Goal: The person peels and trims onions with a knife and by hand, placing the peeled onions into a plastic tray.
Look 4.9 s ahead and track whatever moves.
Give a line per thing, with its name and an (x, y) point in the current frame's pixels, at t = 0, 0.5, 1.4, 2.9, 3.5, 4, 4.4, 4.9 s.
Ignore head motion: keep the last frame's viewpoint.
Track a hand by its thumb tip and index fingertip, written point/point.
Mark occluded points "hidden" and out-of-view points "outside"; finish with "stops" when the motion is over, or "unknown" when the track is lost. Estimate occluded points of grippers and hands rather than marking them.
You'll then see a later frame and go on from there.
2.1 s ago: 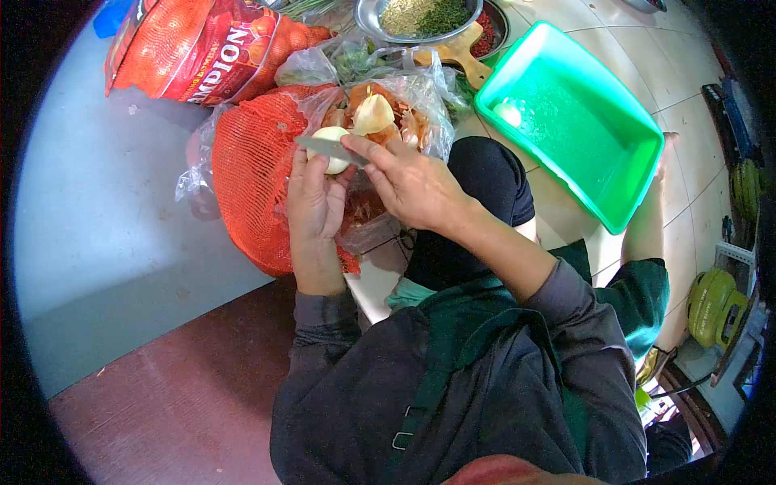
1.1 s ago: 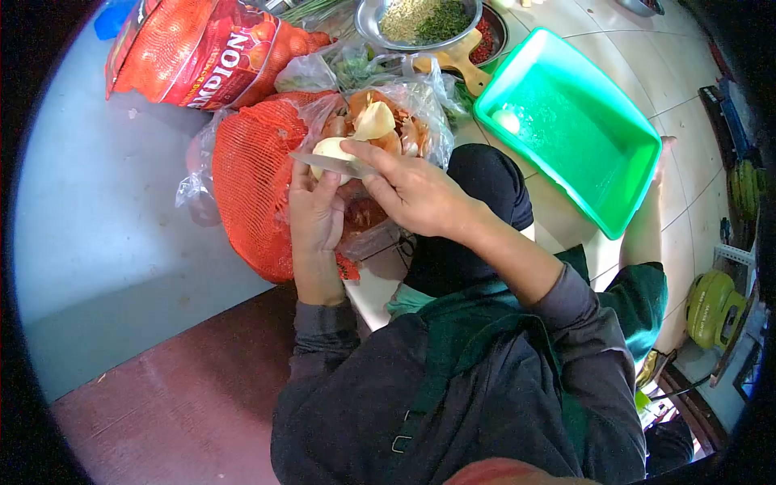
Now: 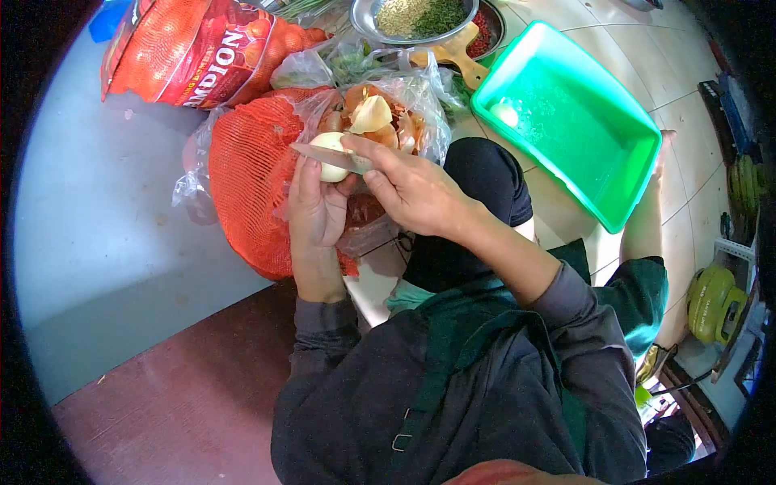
kitchen knife: (339, 159) (358, 139) (335, 170) (339, 165) (351, 130) (332, 164) (334, 161) (339, 156)
left hand: (308, 157)/(323, 138) (321, 158)/(328, 139) (304, 158)/(329, 137) (323, 166)/(322, 142) (327, 168)/(324, 135) (295, 161)/(320, 140) (318, 165)/(320, 141) (324, 164)/(320, 138)
right hand: (371, 175)/(352, 139) (375, 154)/(364, 134) (366, 180)/(350, 139) (367, 176)/(360, 142) (378, 148)/(371, 129) (362, 175)/(356, 144) (366, 176)/(351, 142) (370, 173)/(352, 143)

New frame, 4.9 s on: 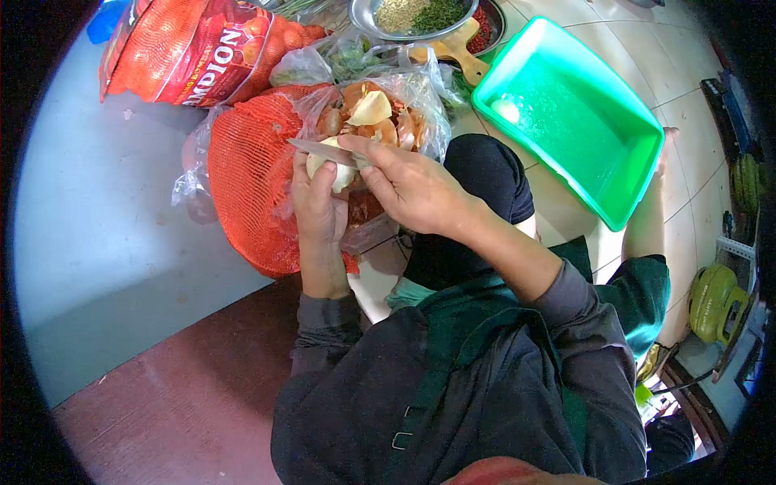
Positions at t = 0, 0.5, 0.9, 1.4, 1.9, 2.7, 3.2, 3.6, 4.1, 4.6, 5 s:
kitchen knife: (337, 154) (336, 160) (360, 134) (356, 143) (331, 164) (334, 164) (354, 126) (353, 131) (349, 130) (362, 125) (500, 99)
peeled white onion: (331, 164) (331, 162) (332, 164) (328, 163) (325, 154) (324, 157) (320, 162) (320, 168) (308, 174) (315, 172) (467, 103)
left hand: (322, 162)/(319, 136) (330, 167)/(320, 137) (330, 171)/(318, 132) (315, 173)/(320, 136) (310, 161)/(319, 133) (310, 160)/(320, 136) (296, 167)/(319, 137) (311, 184)/(312, 136) (289, 201)/(294, 139) (273, 193)/(303, 135) (340, 199)/(327, 146)
right hand: (368, 171)/(350, 140) (367, 169)/(352, 139) (379, 146)/(364, 130) (370, 154)/(354, 136) (362, 171)/(346, 135) (363, 178)/(345, 142) (376, 147)/(362, 124) (375, 142)/(363, 127) (376, 147)/(372, 126) (374, 148)/(371, 131) (480, 98)/(461, 90)

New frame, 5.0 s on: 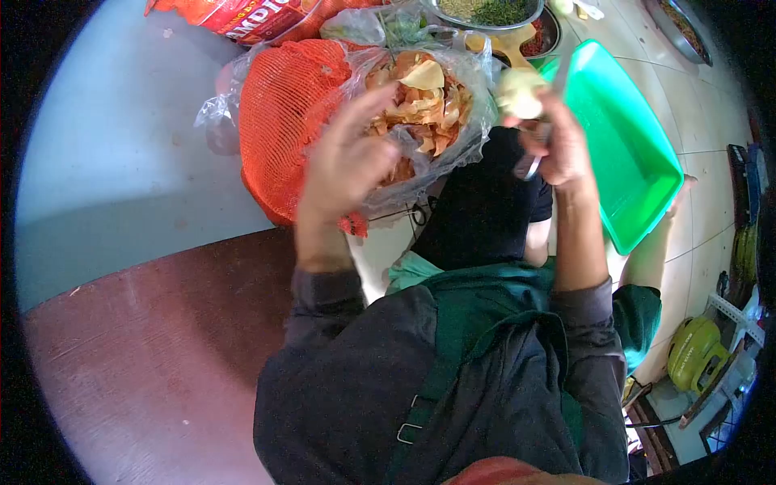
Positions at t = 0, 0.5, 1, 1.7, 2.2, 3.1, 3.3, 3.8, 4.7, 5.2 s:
kitchen knife: (554, 97) (604, 136) (579, 141) (483, 147) (438, 123) (457, 140) (450, 138) (475, 144) (435, 99) (422, 103)
peeled white onion: (521, 93) (591, 79) stops
brown-skinned onion: hidden hidden hidden (291, 141) (397, 102) (410, 100) (367, 100) (369, 89) (333, 105) (356, 131)
orange mesh onion sack: (284, 125) (284, 117) (283, 107) (287, 120) (312, 111) stops
left hand: (392, 142)/(386, 91) (296, 137)/(285, 136) (307, 138)/(294, 138) (321, 140)/(314, 136) (425, 107)/(394, 81) (426, 120)/(400, 78) (376, 94)/(368, 75) (375, 69)/(383, 74) (333, 90)/(349, 85) (356, 118)/(371, 110)
right hand: (539, 91)/(519, 80) (583, 130)/(585, 119) (553, 152)/(551, 134) (468, 164)/(459, 136) (437, 149)/(432, 129) (479, 177)/(483, 149) (474, 174)/(477, 146) (492, 179)/(494, 152) (424, 126)/(425, 111) (411, 144)/(396, 118)

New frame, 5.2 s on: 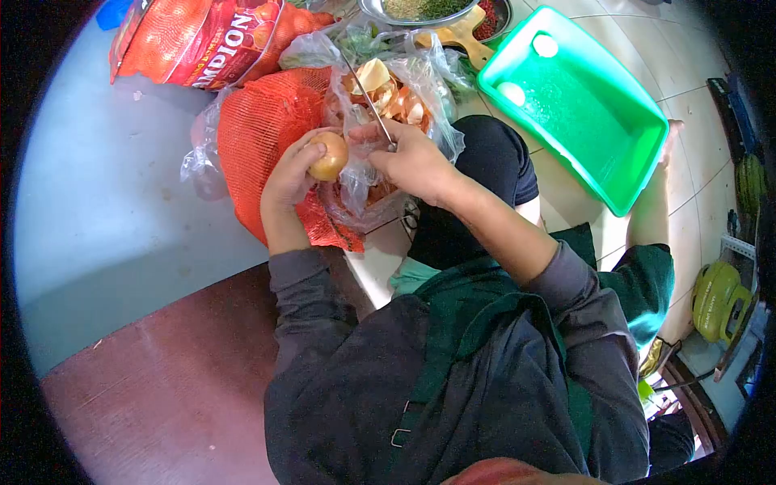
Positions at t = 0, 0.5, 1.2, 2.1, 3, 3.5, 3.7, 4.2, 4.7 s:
kitchen knife: (376, 115) (399, 116) (422, 115) (438, 135) (383, 150) (377, 153) (375, 153) (370, 149) (366, 162)
brown-skinned onion: (325, 155) (304, 148) (319, 145) (330, 165) (358, 139) (353, 135) (347, 142) (352, 148) (349, 151)
left hand: (321, 143)/(336, 132) (279, 136)/(312, 123) (323, 136)/(327, 120) (339, 170)/(333, 141) (347, 149)/(348, 110) (355, 149)/(327, 119) (344, 148)/(330, 122) (380, 158)/(347, 121) (379, 169)/(343, 129)
right hand: (374, 157)/(356, 135) (379, 150)/(369, 126) (392, 155)/(399, 124) (425, 145)/(420, 119) (416, 181)/(405, 142) (410, 181)/(394, 140) (408, 180)/(392, 136) (402, 166)/(384, 116) (397, 178)/(383, 125)

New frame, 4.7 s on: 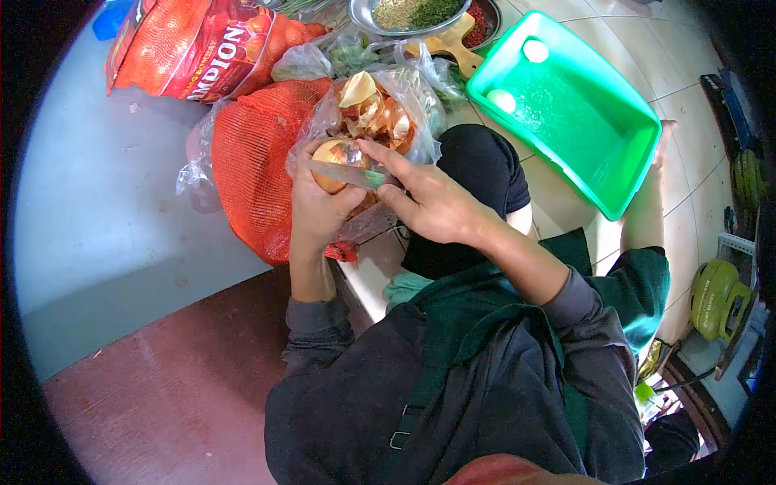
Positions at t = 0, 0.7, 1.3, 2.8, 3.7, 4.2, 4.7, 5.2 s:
kitchen knife: (354, 176) (338, 153) (334, 144) (368, 137) (352, 133) (349, 141) (376, 125) (376, 115)
brown-skinned onion: (338, 165) (333, 165) (329, 164) (329, 158) (326, 150) (336, 158) (338, 159) (317, 155)
left hand: (367, 183)/(332, 143) (363, 172)/(315, 140) (359, 169)/(311, 142) (346, 176)/(309, 130) (354, 162)/(311, 128) (366, 164)/(316, 135) (363, 178)/(323, 133) (312, 162)/(306, 128)
right hand: (385, 191)/(370, 139) (363, 169)/(366, 138) (361, 163)/(355, 142) (375, 147)/(368, 131) (375, 152)/(371, 117) (377, 161)/(362, 132) (390, 140)/(380, 124) (393, 136)/(385, 120)

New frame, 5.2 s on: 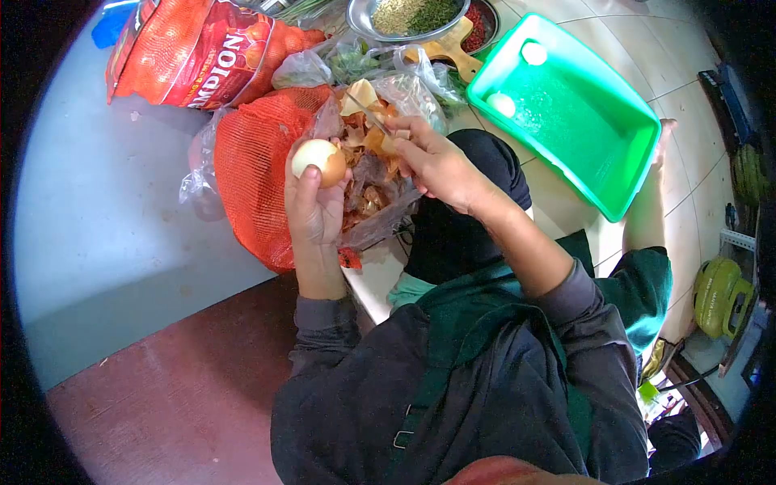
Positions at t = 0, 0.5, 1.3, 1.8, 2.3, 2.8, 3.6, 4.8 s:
kitchen knife: (377, 122) (343, 158) (347, 150) (353, 145) (375, 139) (333, 155) (375, 131) (334, 158)
brown-skinned onion: (319, 164) (327, 161) (332, 167) (335, 167) (306, 162) (327, 157) (310, 158) (325, 159)
left hand: (315, 171)/(308, 137) (330, 173)/(320, 134) (349, 169)/(315, 142) (351, 169)/(316, 142) (284, 165)/(298, 136) (346, 167)/(303, 136) (290, 170)/(309, 133) (341, 164)/(304, 139)
right hand: (394, 144)/(386, 128) (371, 176)/(362, 152) (360, 162)/(359, 138) (366, 160)/(363, 149) (384, 149)/(385, 140) (365, 173)/(359, 137) (389, 145)/(380, 129) (366, 173)/(349, 140)

